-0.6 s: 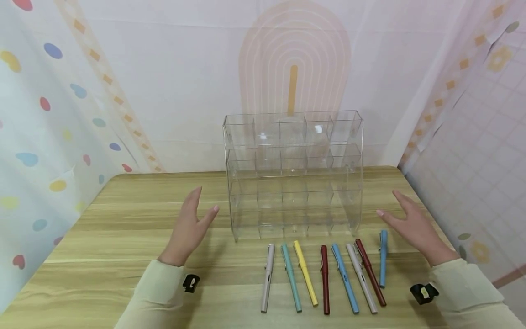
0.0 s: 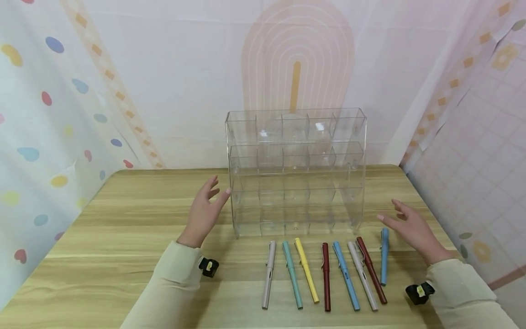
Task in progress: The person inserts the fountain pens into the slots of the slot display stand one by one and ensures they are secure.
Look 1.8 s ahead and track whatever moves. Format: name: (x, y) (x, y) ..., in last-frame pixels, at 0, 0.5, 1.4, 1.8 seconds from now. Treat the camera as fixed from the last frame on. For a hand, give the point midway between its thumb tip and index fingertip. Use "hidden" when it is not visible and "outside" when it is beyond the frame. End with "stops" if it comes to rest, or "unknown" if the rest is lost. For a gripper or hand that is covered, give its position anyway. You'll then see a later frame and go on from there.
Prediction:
left hand: (212, 181) (218, 180) (222, 180) (223, 180)
right hand: (372, 205) (373, 215) (368, 230) (367, 235)

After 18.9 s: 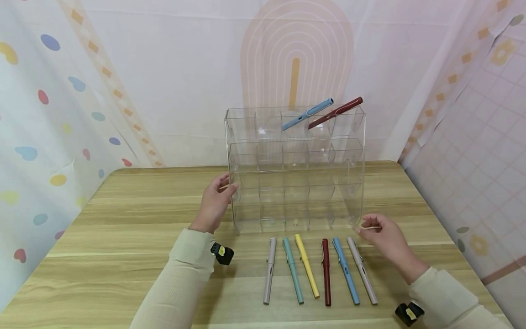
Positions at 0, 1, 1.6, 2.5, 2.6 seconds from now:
light grey fountain pen: (362, 270) (362, 270) (364, 269) (361, 240) (360, 235)
right hand: (346, 224) (335, 243) (336, 244) (342, 211) (343, 206)

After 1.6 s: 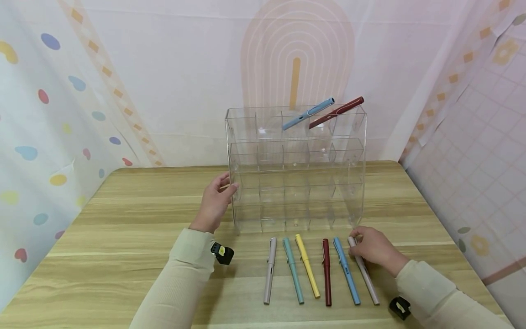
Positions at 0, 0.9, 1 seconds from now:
light grey fountain pen: (364, 270) (362, 240) (361, 235)
right hand: (337, 244) (343, 211) (344, 206)

